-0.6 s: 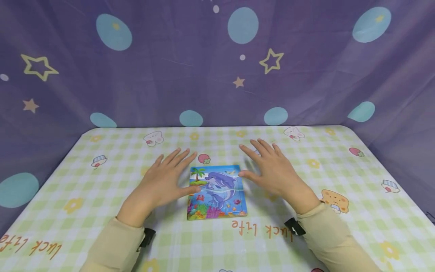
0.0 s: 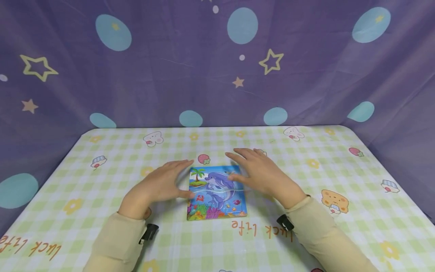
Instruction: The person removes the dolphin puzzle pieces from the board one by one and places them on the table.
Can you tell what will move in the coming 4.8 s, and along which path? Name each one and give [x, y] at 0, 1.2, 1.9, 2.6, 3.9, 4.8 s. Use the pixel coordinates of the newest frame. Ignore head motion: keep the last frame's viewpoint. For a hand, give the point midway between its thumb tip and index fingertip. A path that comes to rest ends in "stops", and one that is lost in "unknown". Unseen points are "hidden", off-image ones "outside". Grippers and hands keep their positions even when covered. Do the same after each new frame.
right hand: [222, 165] [203, 174] [196, 178] [195, 178] [195, 176] [200, 164]

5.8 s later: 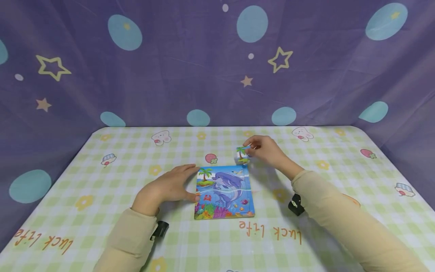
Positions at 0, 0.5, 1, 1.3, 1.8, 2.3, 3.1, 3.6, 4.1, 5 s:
palm tree puzzle piece: [243, 154] [250, 151] [250, 149] [251, 150] [251, 151] [249, 151] hidden hidden [250, 151] [250, 151]
right hand: [240, 149] [247, 146] [247, 145] [247, 146] [248, 147] [244, 147] [228, 156] [221, 163] [218, 172] [216, 177]

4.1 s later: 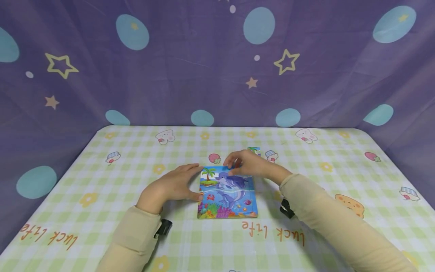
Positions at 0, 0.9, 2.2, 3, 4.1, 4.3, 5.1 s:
dolphin back puzzle piece: [225, 175] [225, 175] [226, 173] [226, 172] [245, 159] [248, 158] [263, 149]
right hand: [221, 171] [220, 177] [218, 176] [219, 173] [240, 160] [243, 158] [258, 149]

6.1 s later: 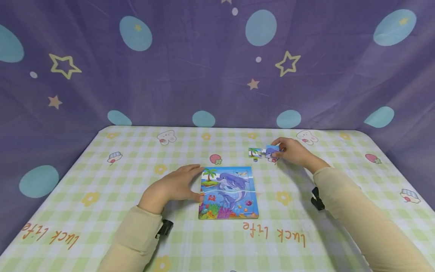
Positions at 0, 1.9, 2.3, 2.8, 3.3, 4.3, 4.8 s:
right hand: [267, 150] [245, 162] [239, 169] [234, 176] [234, 179] [234, 177] [235, 172]

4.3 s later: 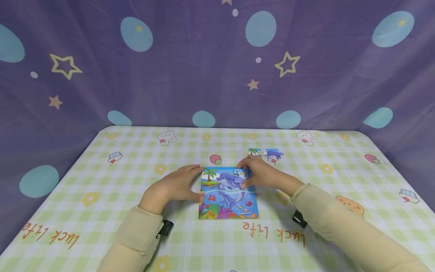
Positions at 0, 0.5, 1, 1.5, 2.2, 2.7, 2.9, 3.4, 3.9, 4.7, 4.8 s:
dolphin head puzzle piece: [242, 175] [242, 174] [247, 169] [260, 167] [276, 162] [286, 158] [288, 157] stops
right hand: [234, 177] [235, 172] [241, 166] [254, 163] [271, 156] [279, 152] [283, 151] [285, 150] stops

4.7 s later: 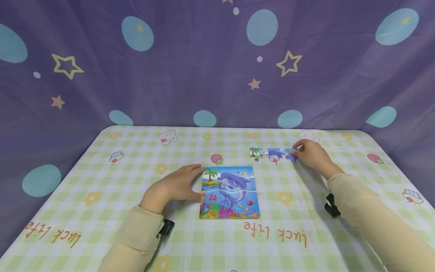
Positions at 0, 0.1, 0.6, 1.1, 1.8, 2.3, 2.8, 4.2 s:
right hand: [287, 150] [287, 149] [282, 148] [263, 151] [235, 162] [217, 167] [206, 175] [206, 190]

